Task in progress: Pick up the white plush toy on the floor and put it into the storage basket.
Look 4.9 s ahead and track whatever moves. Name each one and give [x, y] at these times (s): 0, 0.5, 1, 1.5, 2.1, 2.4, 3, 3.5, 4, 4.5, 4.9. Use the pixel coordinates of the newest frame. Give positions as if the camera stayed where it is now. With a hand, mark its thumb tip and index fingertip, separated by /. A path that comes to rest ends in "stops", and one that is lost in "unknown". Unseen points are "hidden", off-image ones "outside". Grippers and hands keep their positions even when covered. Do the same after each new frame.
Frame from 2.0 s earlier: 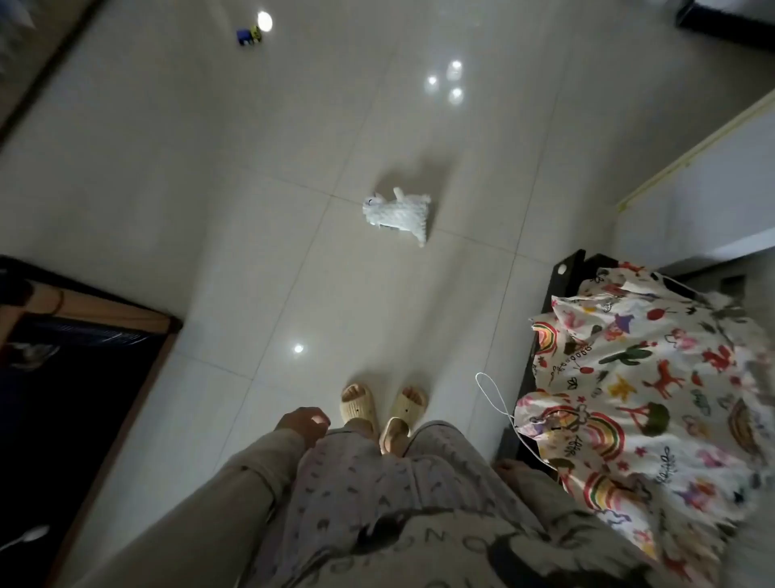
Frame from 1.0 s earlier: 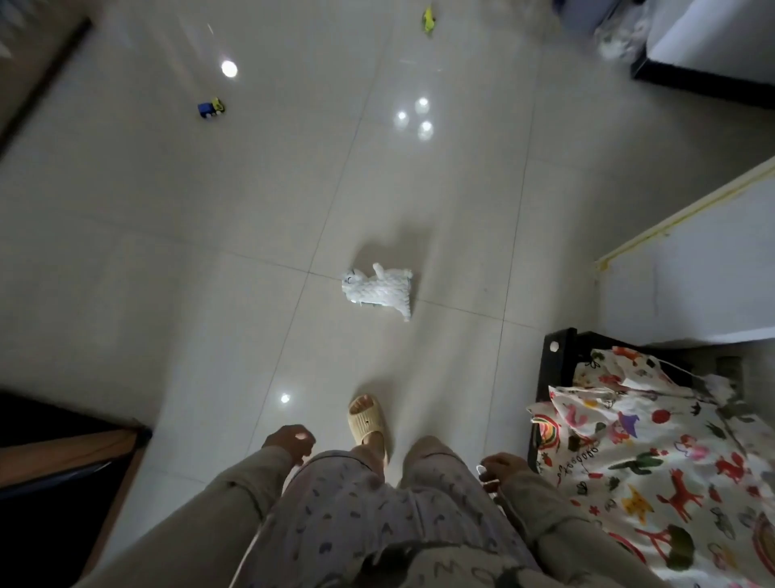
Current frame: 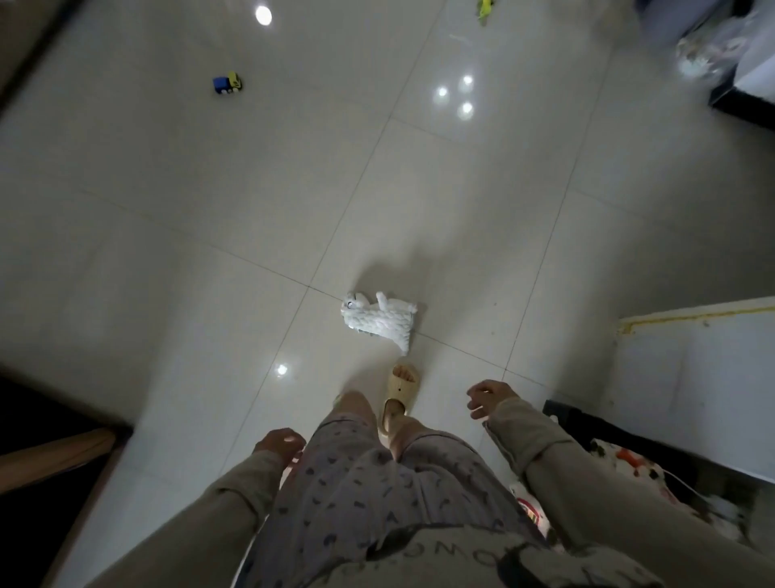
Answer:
white plush toy: [381, 319] [381, 319] [381, 319] [382, 318] [386, 331] [389, 335] [381, 324] [348, 249] [328, 100] [304, 0] outside
left hand: [300, 448]/[304, 451] [325, 341]/[330, 349] [347, 332]/[348, 337] [349, 298]/[342, 299] [343, 311]/[343, 317] [327, 316]/[329, 323] [295, 322]/[299, 325] [265, 255]/[271, 263] [242, 83]/[247, 91] outside/[231, 1] outside
right hand: [475, 395]/[471, 400] [477, 404]/[475, 411] [437, 339]/[434, 344] [416, 310]/[411, 319] [427, 312]/[421, 322] [446, 315]/[439, 325] [451, 296]/[446, 302] [407, 210]/[403, 218] [392, 65]/[385, 74] outside outside

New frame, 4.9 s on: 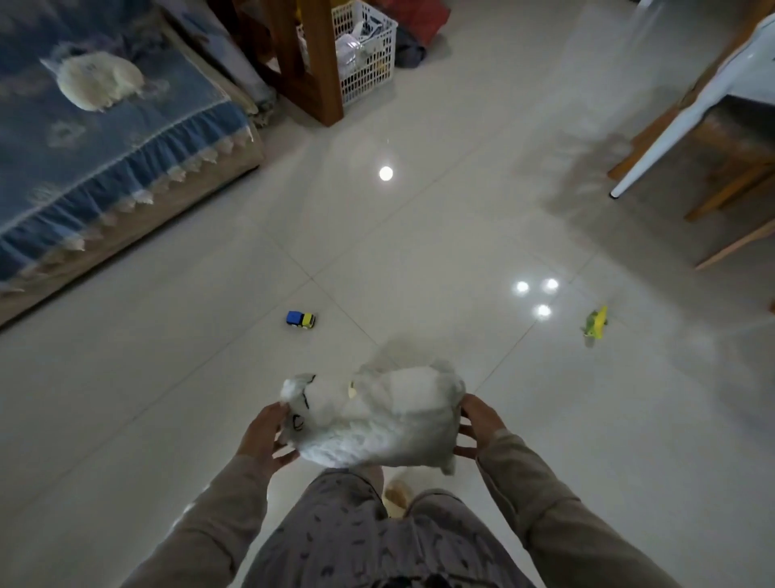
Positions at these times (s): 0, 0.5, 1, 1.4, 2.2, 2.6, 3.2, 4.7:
white plush toy: [375, 418] [417, 240] [466, 142] [464, 82] outside outside outside [346, 10]
left hand: [290, 406]/[293, 410] [350, 220]/[353, 224] [408, 130]/[410, 137] [409, 88]/[413, 87] outside outside outside [326, 24]/[328, 35]
right hand: [453, 401]/[444, 405] [484, 243]/[476, 249] [521, 145]/[518, 144] [511, 76]/[506, 77] outside outside outside outside/[359, 6]

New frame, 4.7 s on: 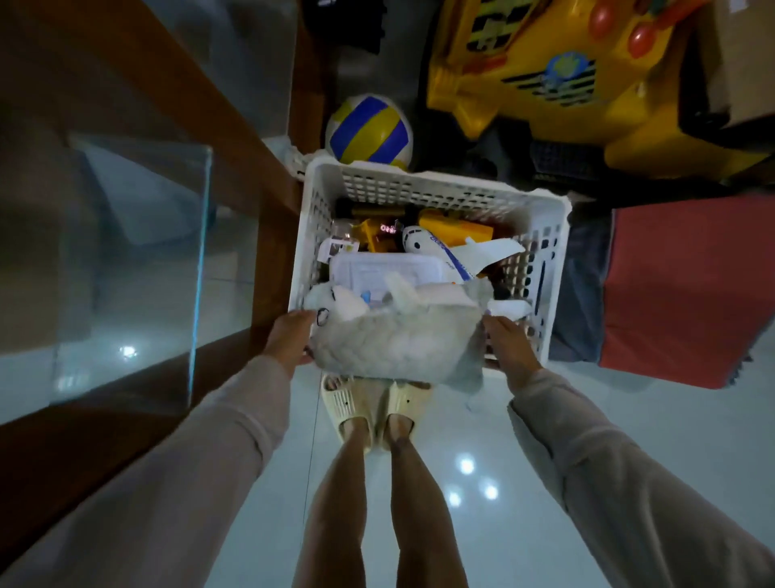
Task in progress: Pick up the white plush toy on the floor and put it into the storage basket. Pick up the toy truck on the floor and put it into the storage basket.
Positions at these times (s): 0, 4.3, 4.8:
left hand: [317, 314]/[318, 315] outside outside
right hand: [482, 316]/[470, 320] outside outside

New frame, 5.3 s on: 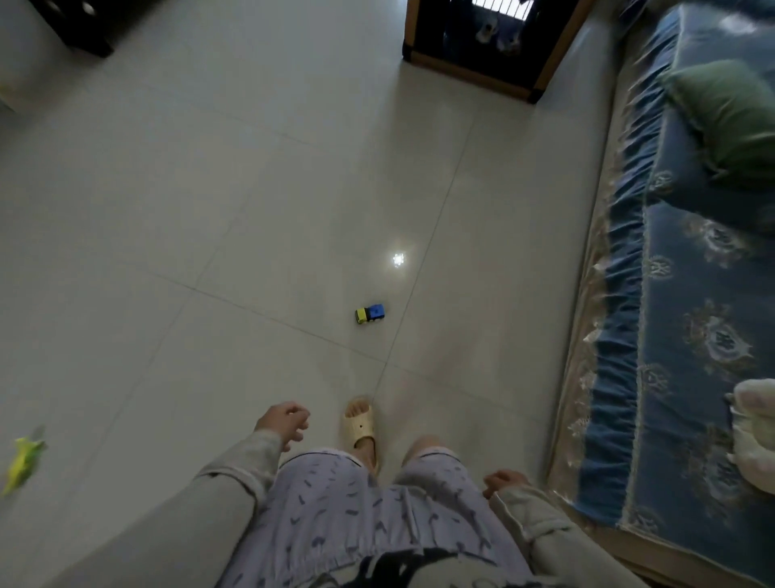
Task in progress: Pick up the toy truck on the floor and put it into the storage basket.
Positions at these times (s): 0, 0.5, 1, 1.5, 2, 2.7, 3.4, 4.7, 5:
yellow and blue toy truck: [369, 314] [369, 314] [369, 314] [369, 314] [367, 314] [387, 277] [405, 250] hidden hidden
left hand: [302, 417]/[307, 422] [292, 360]/[296, 363] [329, 335]/[333, 334] [336, 313]/[341, 310] [333, 333]/[338, 334] [331, 330]/[335, 335] [325, 396]/[332, 393] unknown
right hand: [488, 490]/[490, 502] [468, 357]/[468, 365] [457, 263]/[458, 269] [385, 286]/[386, 292] [379, 315]/[374, 308] [391, 281]/[406, 283] [418, 262]/[436, 254] unknown

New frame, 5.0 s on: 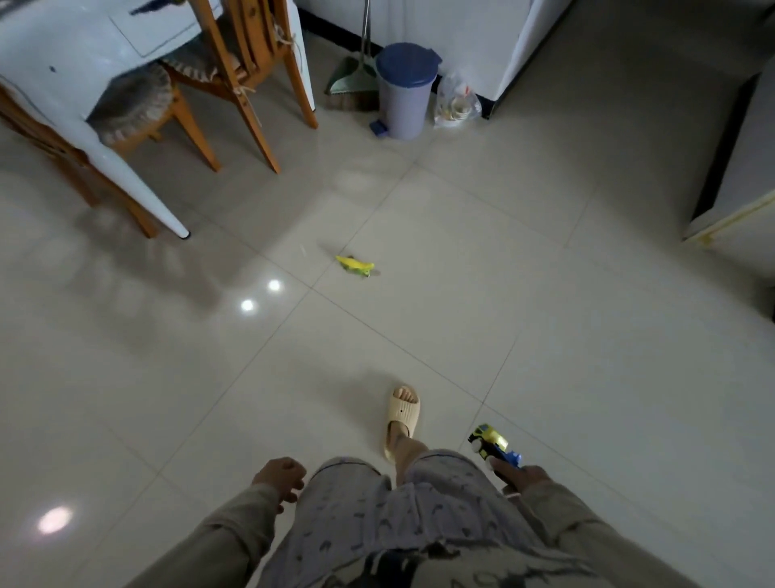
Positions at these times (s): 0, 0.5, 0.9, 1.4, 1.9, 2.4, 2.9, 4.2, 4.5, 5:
yellow and blue toy truck: hidden [466, 289] [471, 256] [431, 188] [412, 217] [412, 267] [401, 237] [428, 164] [384, 167] [303, 177]
yellow and green toy: [355, 265] [355, 265] [355, 265] [355, 265] [355, 265] [355, 264] [354, 244] [335, 251] [351, 291] [252, 301]

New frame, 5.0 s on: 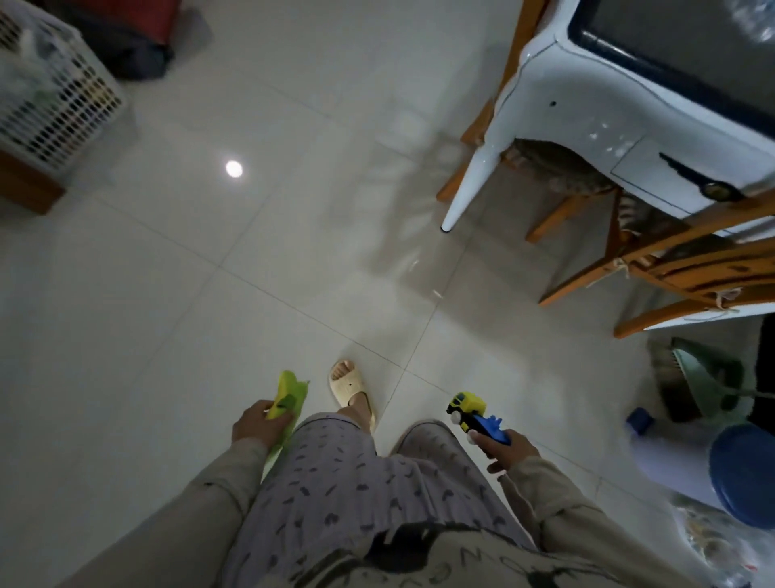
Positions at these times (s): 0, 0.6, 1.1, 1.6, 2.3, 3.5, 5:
yellow and blue toy truck: [477, 418] [434, 271] [362, 120] [311, 62] outside outside [30, 58]
yellow and green toy: [286, 404] [250, 258] [220, 201] [141, 79] outside outside outside
left hand: [300, 407]/[284, 412] [263, 253]/[254, 271] [227, 179]/[235, 229] [145, 62]/[158, 105] outside/[102, 18] outside outside
right hand: [469, 434]/[486, 441] [426, 278]/[445, 290] [357, 120]/[377, 134] [307, 69]/[322, 72] outside outside [47, 34]/[55, 37]

